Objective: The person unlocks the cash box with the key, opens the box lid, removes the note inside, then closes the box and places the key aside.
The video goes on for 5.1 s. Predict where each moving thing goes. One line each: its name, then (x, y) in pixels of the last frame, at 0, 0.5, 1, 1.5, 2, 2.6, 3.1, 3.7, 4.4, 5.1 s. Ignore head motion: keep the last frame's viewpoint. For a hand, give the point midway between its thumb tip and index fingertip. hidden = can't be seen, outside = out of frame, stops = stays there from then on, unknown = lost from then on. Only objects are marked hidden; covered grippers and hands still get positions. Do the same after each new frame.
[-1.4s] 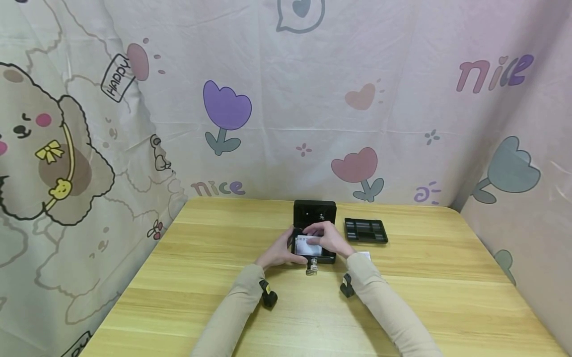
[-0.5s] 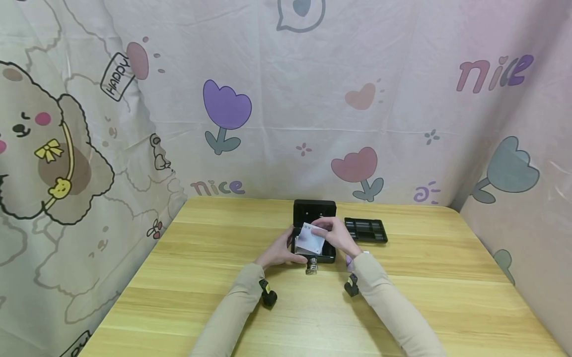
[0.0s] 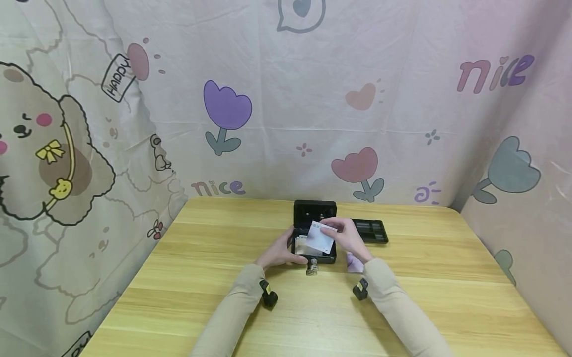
folded pale blue banknote: (321, 237) (337, 240) (362, 249) (380, 254) (388, 259) stops
right hand: (315, 228) (332, 231) (356, 240) (374, 245) (382, 249) (381, 254) (380, 257) (380, 257) (371, 244) (349, 242)

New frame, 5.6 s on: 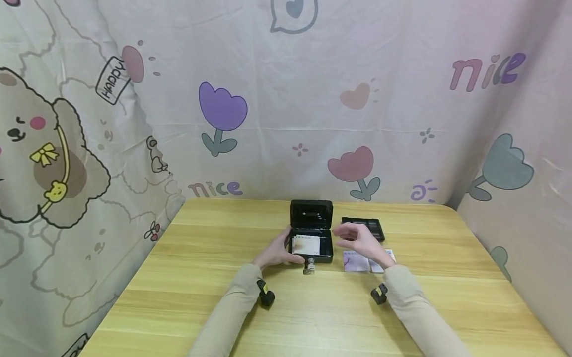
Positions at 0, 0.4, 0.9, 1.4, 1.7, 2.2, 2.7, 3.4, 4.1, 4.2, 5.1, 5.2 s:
right hand: (330, 239) (317, 240) (307, 239) (300, 240) (297, 241) stops

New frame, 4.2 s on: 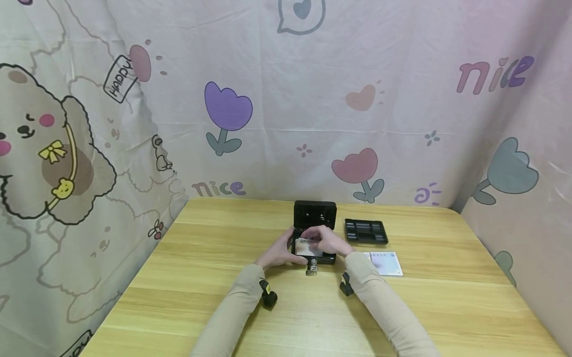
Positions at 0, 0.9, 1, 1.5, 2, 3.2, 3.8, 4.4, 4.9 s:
folded pale orange banknote: (308, 247) (309, 247) (310, 247) (311, 247) (312, 246) (317, 240) (356, 247) (386, 248) (407, 254)
right hand: (300, 244) (299, 243) (299, 243) (299, 242) (300, 241) (308, 232) (345, 239) (376, 240) (397, 244)

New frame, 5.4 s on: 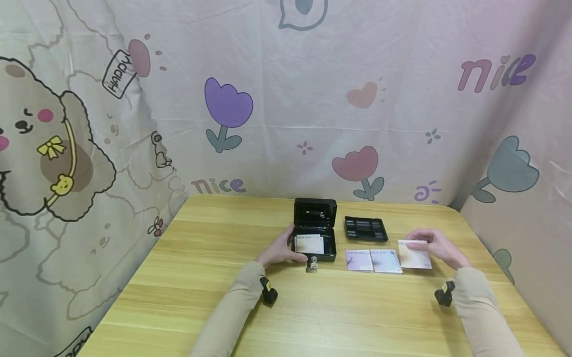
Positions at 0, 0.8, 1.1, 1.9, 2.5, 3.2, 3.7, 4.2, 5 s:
right hand: (405, 245) (405, 252) (405, 253) (404, 257) (404, 257) (401, 251) (394, 244) (385, 241) (363, 244)

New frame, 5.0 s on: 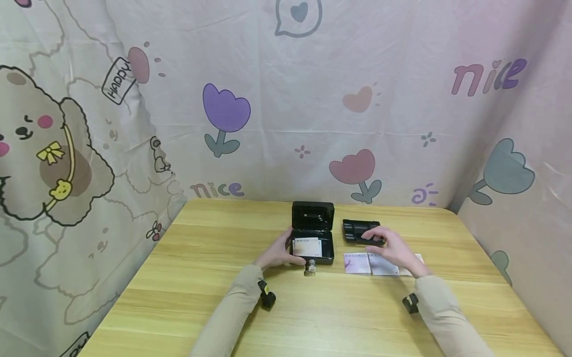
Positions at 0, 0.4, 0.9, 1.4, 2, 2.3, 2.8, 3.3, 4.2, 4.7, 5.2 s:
right hand: (361, 246) (348, 249) (331, 251) (316, 251) (306, 249) (303, 247) (299, 246) (297, 247) (298, 247) (299, 244) (299, 241)

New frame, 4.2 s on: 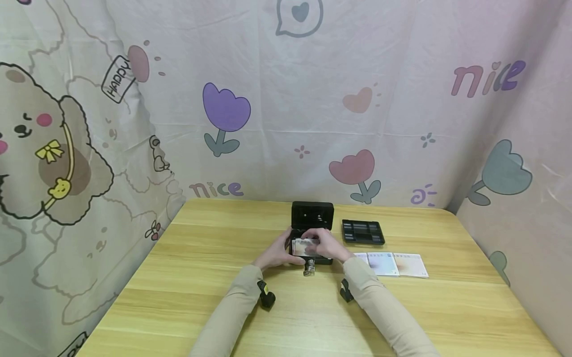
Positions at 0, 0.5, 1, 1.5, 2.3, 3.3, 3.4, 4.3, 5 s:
folded pale orange banknote: (307, 248) (308, 247) (308, 248) (307, 248) (309, 246) (313, 242) (314, 241) (349, 247) (385, 255)
right hand: (298, 247) (298, 244) (299, 241) (299, 245) (299, 242) (303, 232) (304, 231) (337, 238) (376, 244)

